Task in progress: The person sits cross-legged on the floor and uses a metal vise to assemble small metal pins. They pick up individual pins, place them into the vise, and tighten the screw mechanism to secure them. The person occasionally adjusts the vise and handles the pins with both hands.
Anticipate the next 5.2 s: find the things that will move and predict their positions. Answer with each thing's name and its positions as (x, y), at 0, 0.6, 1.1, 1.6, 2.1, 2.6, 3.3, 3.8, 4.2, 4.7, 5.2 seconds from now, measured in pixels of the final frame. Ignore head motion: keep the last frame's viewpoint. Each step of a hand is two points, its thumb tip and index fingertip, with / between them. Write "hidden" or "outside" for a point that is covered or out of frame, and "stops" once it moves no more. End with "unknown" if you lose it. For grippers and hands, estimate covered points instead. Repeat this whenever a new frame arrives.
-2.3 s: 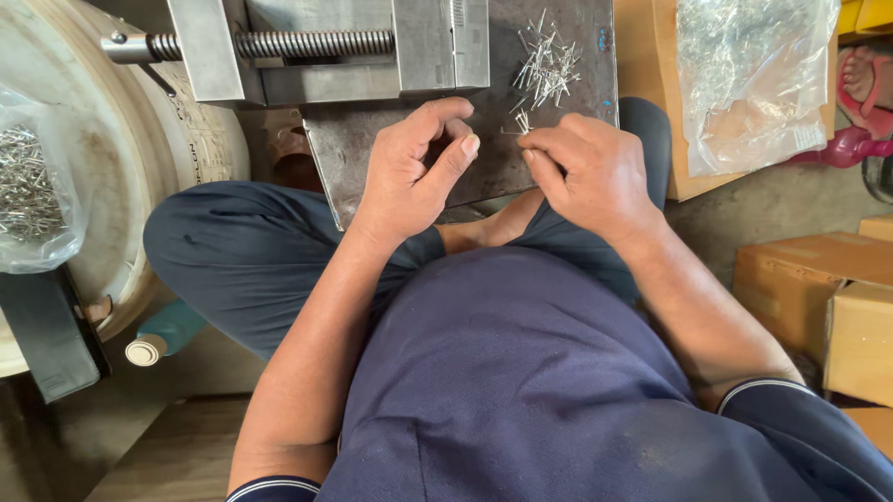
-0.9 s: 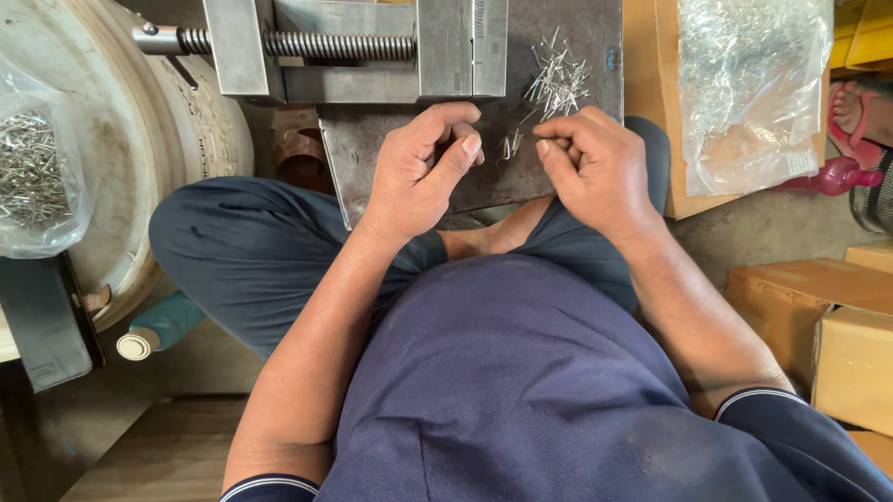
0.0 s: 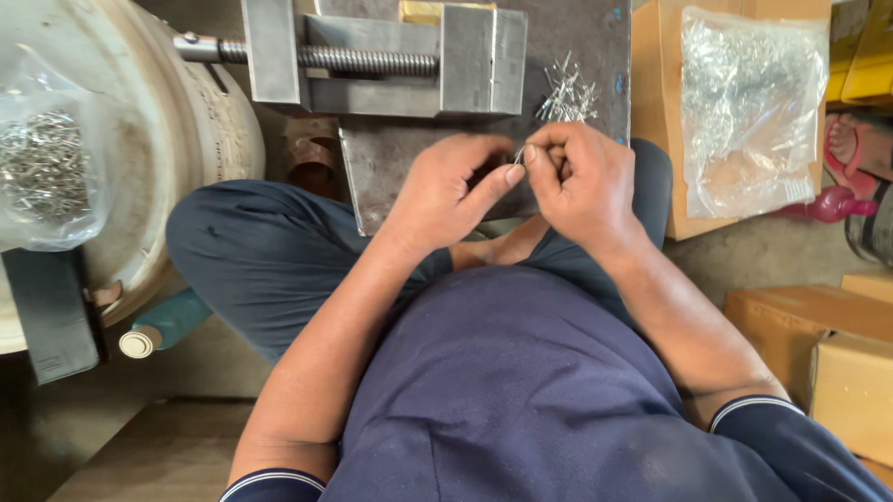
small bent metal pin: (519, 155) (508, 143) (495, 85) hidden hidden hidden hidden hidden hidden hidden hidden
small bent metal pin: hidden hidden hidden (530, 155) (528, 161) (513, 169) (503, 78) hidden hidden hidden hidden
left hand: (515, 174)/(509, 151) (501, 163)/(503, 143) (494, 160)/(495, 141) (489, 153)/(493, 144) (500, 162)/(498, 140) (511, 182)/(509, 179) (488, 154)/(491, 142) (485, 149)/(487, 141) (487, 151)/(487, 145) (477, 140)/(476, 141) (490, 150)/(485, 142)
right hand: (532, 145)/(540, 147) (521, 141)/(528, 134) (501, 82)/(504, 72) (554, 158)/(555, 148) (535, 166)/(539, 162) (522, 171)/(525, 165) (516, 77)/(525, 74) (551, 89)/(552, 84) (511, 138)/(515, 134) (512, 137)/(526, 135) (519, 134)/(543, 140)

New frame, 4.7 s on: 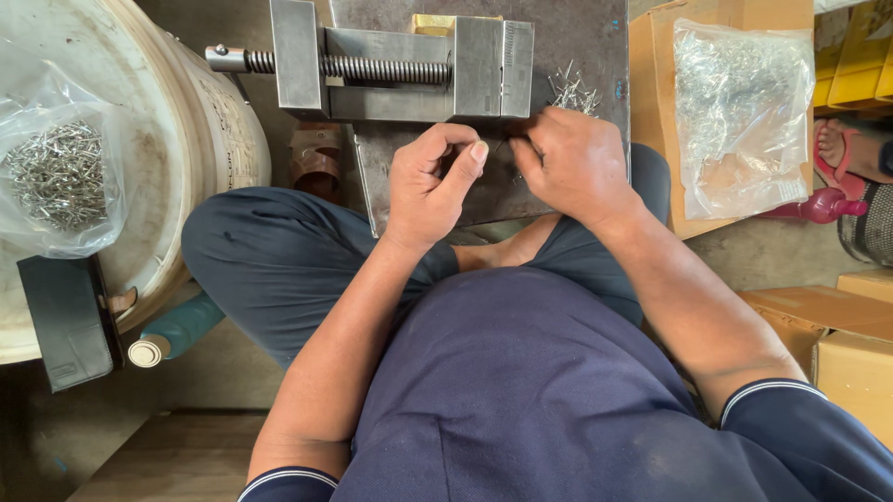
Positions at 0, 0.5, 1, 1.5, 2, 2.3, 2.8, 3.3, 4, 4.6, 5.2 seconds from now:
small bent metal pin: hidden (515, 146) (514, 162) (511, 91) (509, 89) hidden hidden hidden hidden hidden hidden
small bent metal pin: hidden hidden hidden hidden hidden hidden (528, 158) (527, 159) (516, 165) (514, 165) (515, 87)
left hand: (483, 146)/(482, 147) (495, 156)/(490, 148) (509, 171)/(502, 169) (502, 163)/(498, 145) (501, 165)/(499, 147) (499, 161)/(496, 147) (497, 160)/(495, 147) (509, 169)/(505, 147) (511, 182)/(505, 180) (505, 183)/(491, 183) (506, 174)/(500, 155)
right hand: (515, 143)/(528, 142) (520, 140)/(544, 146) (518, 169)/(526, 153) (525, 92)/(530, 87) (518, 88)/(526, 83) (541, 89)/(547, 78) (539, 165)/(539, 156) (531, 155)/(539, 153) (524, 159)/(528, 158) (523, 171)/(528, 161) (527, 83)/(533, 77)

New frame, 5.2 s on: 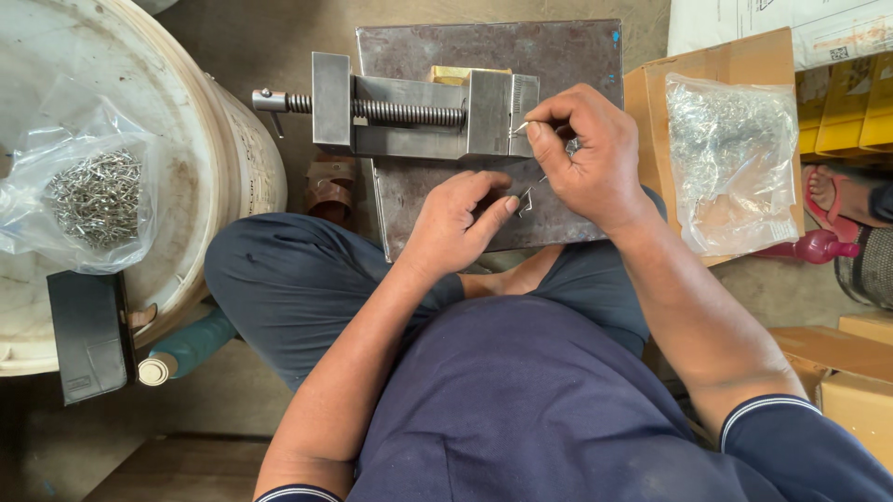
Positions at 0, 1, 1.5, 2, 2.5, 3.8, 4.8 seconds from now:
small bent metal pin: (527, 202) (527, 202) (527, 202) (530, 204) (524, 204) (515, 129) hidden
left hand: (513, 204)/(508, 186) (504, 190)/(505, 181) (507, 192)/(505, 179) (512, 196)/(507, 180) (521, 214)/(516, 206) (516, 205)/(513, 186) (515, 201)/(512, 184)
right hand: (533, 124)/(538, 119) (554, 204)/(554, 195) (545, 212)/(545, 207) (538, 212)/(544, 209) (535, 198)/(535, 205) (528, 130)/(529, 122) (537, 190)/(542, 186)

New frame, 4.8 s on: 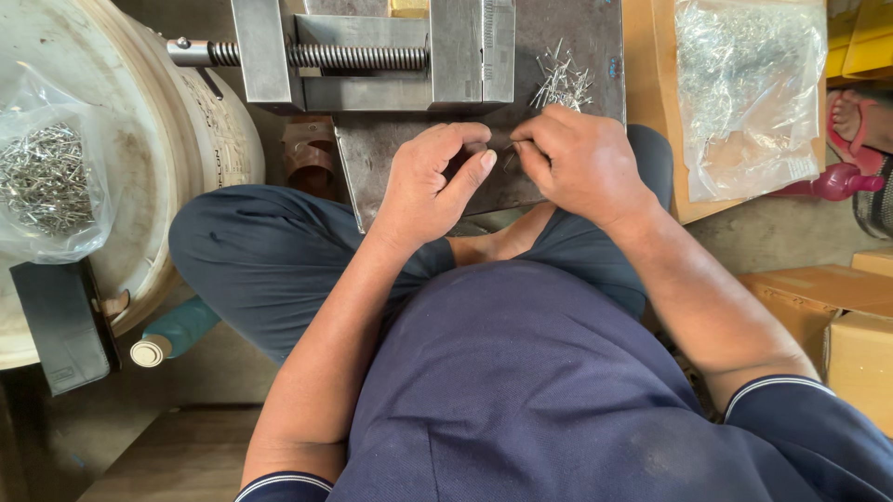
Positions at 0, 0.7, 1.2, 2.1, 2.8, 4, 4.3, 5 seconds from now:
small bent metal pin: (512, 145) (506, 160) (543, 117) hidden hidden hidden hidden hidden
small bent metal pin: hidden hidden hidden (522, 183) (509, 165) hidden hidden hidden
left hand: (489, 158)/(485, 138) (502, 165)/(493, 163) (484, 145)/(481, 143) (487, 151)/(483, 139) (505, 180)/(497, 178) (483, 157)/(478, 134) stops
right hand: (517, 142)/(523, 138) (508, 158)/(522, 152) (548, 118)/(555, 116) (529, 184)/(532, 180) (521, 165)/(522, 158) unknown

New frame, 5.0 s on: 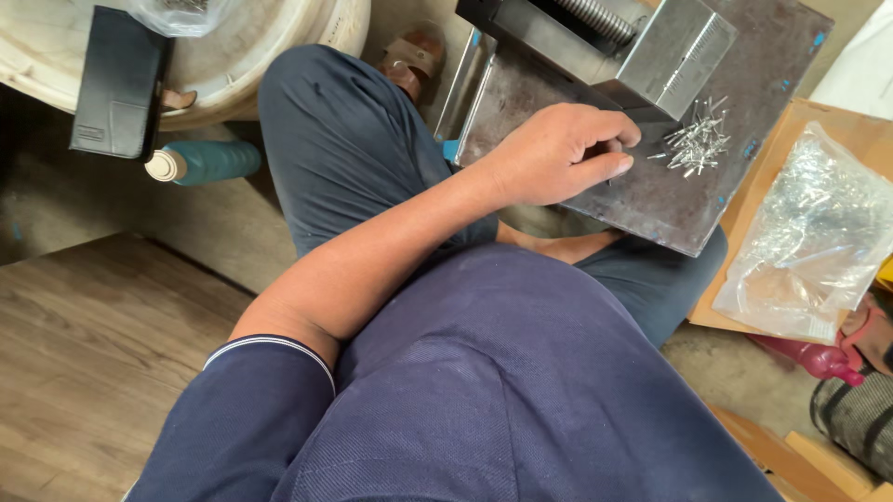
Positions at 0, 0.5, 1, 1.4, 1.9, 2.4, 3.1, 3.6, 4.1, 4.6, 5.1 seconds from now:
small bent metal pin: hidden hidden hidden hidden hidden (631, 179) (635, 178) (684, 112) stops
left hand: (626, 164)/(628, 149) (626, 165)/(628, 146) (622, 156)/(627, 138) (628, 163)/(631, 146) (626, 166)/(632, 150) (630, 182)/(625, 178) (626, 189)/(616, 180) (626, 180)/(623, 164) stops

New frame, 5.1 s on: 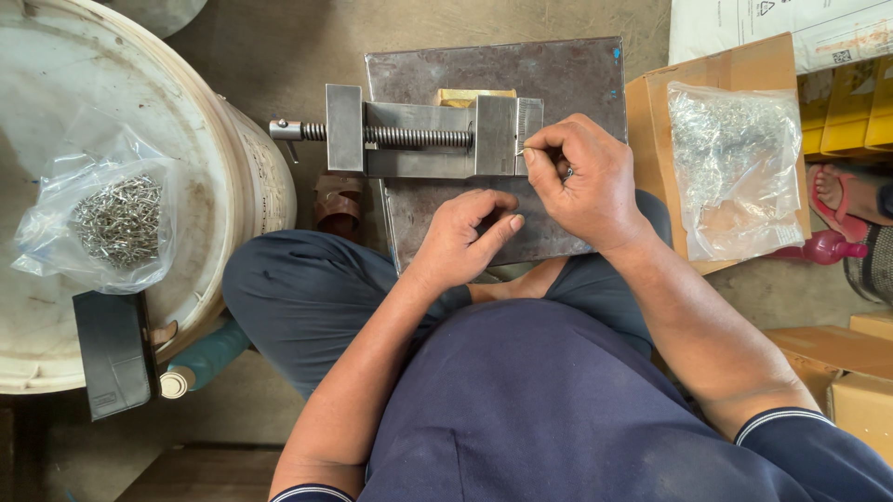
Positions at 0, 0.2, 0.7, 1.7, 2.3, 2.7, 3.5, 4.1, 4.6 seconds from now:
small bent metal pin: hidden hidden hidden (552, 185) (522, 210) (523, 210) hidden hidden hidden
small bent metal pin: hidden hidden hidden hidden hidden hidden hidden (578, 190) (559, 200)
right hand: (529, 150)/(536, 149) (528, 149)/(534, 148) (528, 162)/(525, 149) (559, 189)/(561, 180) (529, 207)/(537, 207) (535, 207)/(538, 202) (562, 151)/(561, 142) (583, 196)/(585, 191) (570, 207)/(569, 200)

